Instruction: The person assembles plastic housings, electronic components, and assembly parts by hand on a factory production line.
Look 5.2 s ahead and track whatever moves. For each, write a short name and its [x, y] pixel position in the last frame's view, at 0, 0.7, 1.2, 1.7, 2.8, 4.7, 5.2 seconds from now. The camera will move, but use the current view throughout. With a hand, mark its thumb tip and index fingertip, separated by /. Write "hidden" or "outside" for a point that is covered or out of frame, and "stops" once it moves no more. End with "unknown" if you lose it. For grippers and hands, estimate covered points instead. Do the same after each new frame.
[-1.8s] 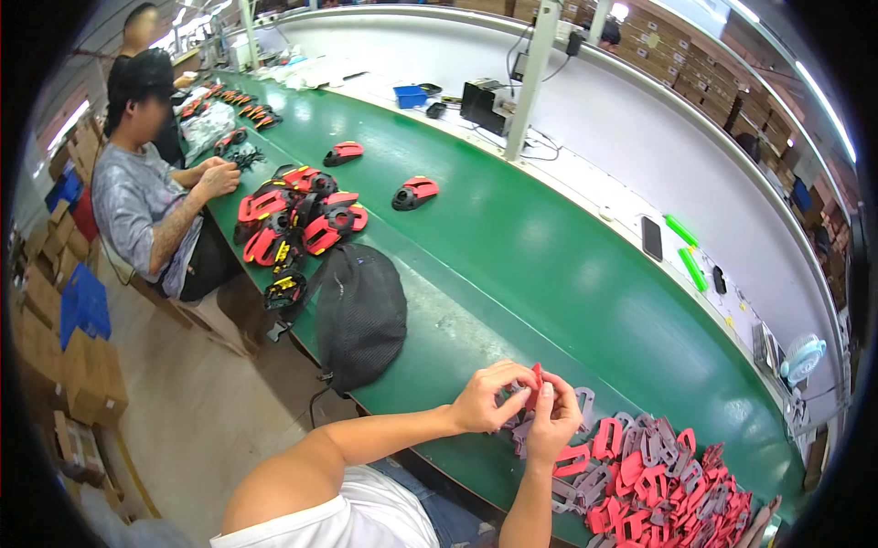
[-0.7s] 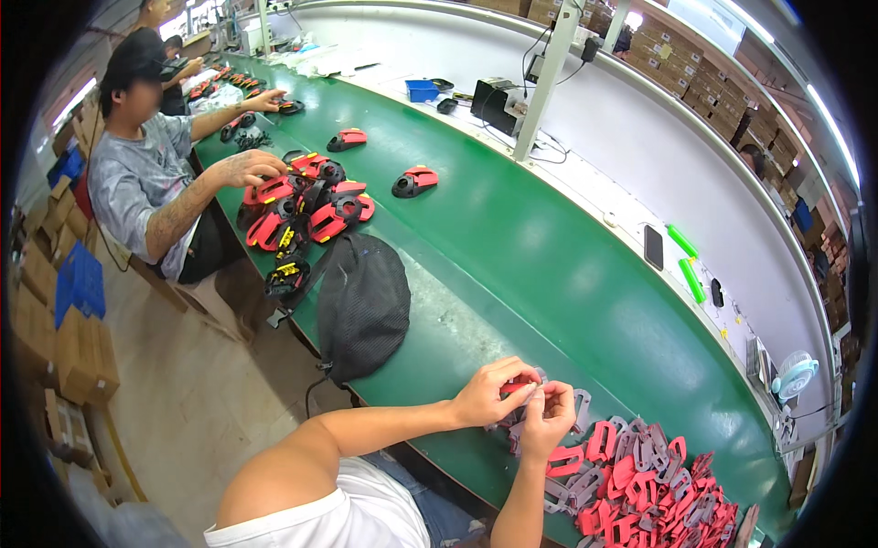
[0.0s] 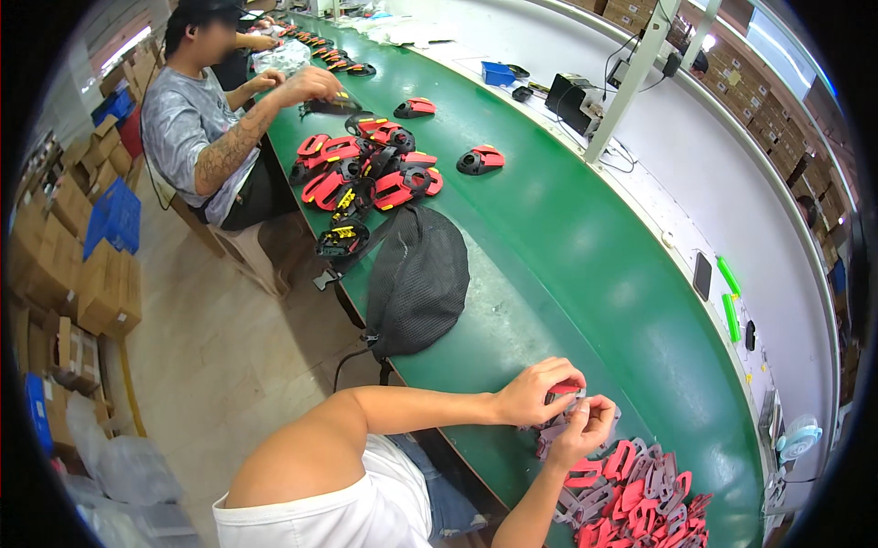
right hand: [589, 402]/[590, 402] [591, 396]/[588, 397] [586, 398]/[592, 390] [584, 393]/[593, 385] [560, 386]/[594, 366] stops

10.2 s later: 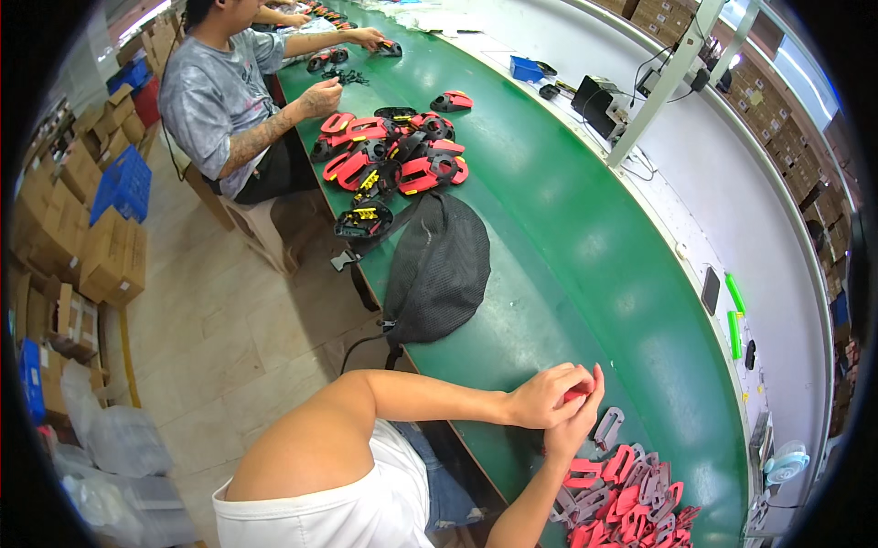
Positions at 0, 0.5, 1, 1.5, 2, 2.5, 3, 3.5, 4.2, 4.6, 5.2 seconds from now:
red plastic housing cover: [576, 393] [576, 394] [576, 391] [580, 392] [572, 392] [574, 385] [575, 385] [564, 384] [585, 399] [599, 401] [595, 356]
left hand: [583, 401]/[591, 386] [583, 399]/[592, 385] [583, 401]/[591, 385] [582, 402]/[588, 385] [584, 397]/[580, 385] [588, 392]/[579, 382] [566, 323]/[567, 294] [461, 184]/[462, 174] [614, 390]/[610, 403] [615, 386]/[610, 390] [620, 331]/[607, 349]

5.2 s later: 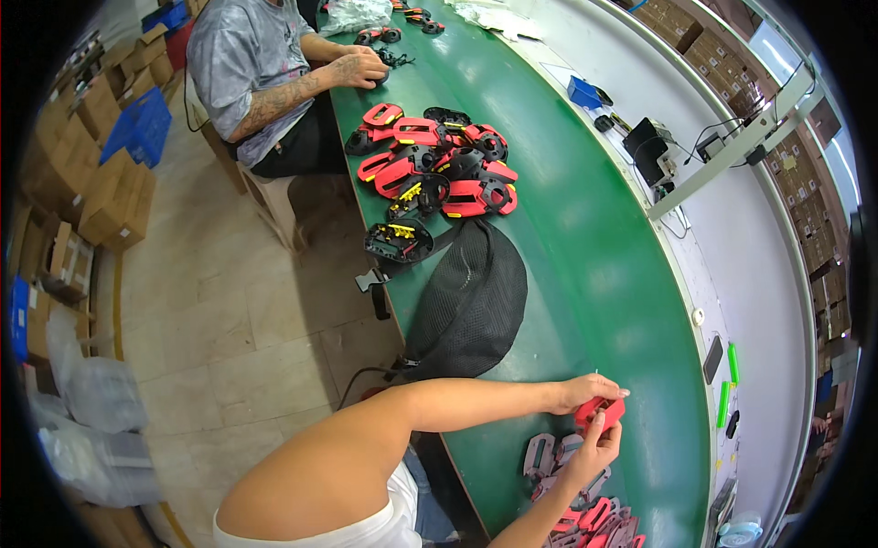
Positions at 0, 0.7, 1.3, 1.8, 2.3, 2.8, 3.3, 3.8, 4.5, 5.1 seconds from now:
red plastic housing cover: [599, 412] [589, 358] [585, 410] [588, 404] [579, 404] [591, 412] [582, 427] stops
left hand: [628, 394]/[612, 408] [615, 328]/[601, 353] [622, 363]/[624, 317] [462, 40]/[460, 42] [600, 315]/[610, 291] [618, 392]/[609, 402] [614, 411]/[597, 417] stops

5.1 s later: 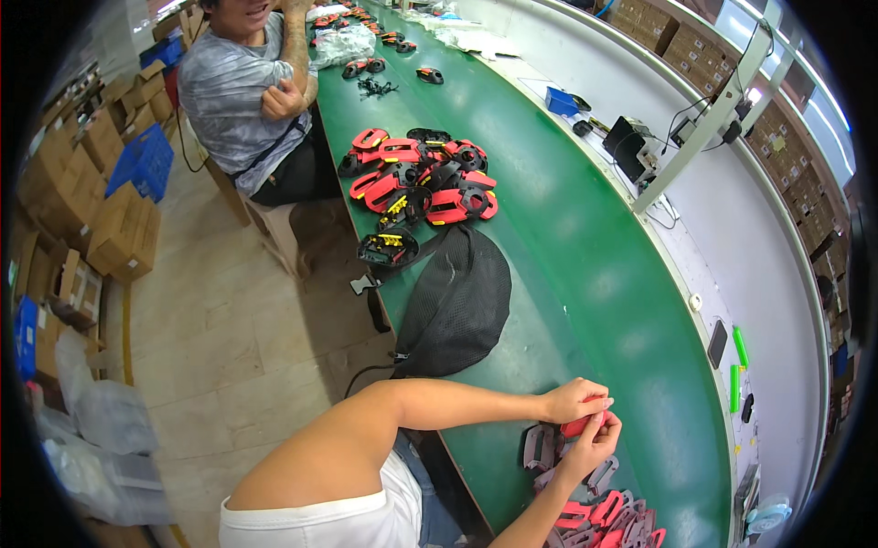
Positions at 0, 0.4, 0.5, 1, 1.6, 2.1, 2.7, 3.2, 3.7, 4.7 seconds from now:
red plastic housing cover: [579, 423] [580, 425] [580, 424] [580, 425] [579, 413] [580, 396] [593, 418] [588, 422] [582, 429] [583, 436]
left hand: [611, 403]/[595, 408] [611, 403]/[595, 409] [610, 403]/[595, 409] [611, 401]/[595, 411] [595, 389]/[592, 395] [598, 368]/[586, 382] [612, 407]/[602, 407] [620, 387]/[599, 414] [615, 394]/[597, 421] [616, 411]/[599, 425]
right hand: [604, 413]/[600, 414] [604, 413]/[600, 414] [605, 412]/[601, 414] [604, 413]/[601, 414] [590, 406]/[596, 405] [633, 404]/[633, 401] [596, 421]/[604, 421] [598, 422]/[600, 425] [606, 426]/[600, 428] [614, 430]/[603, 435]

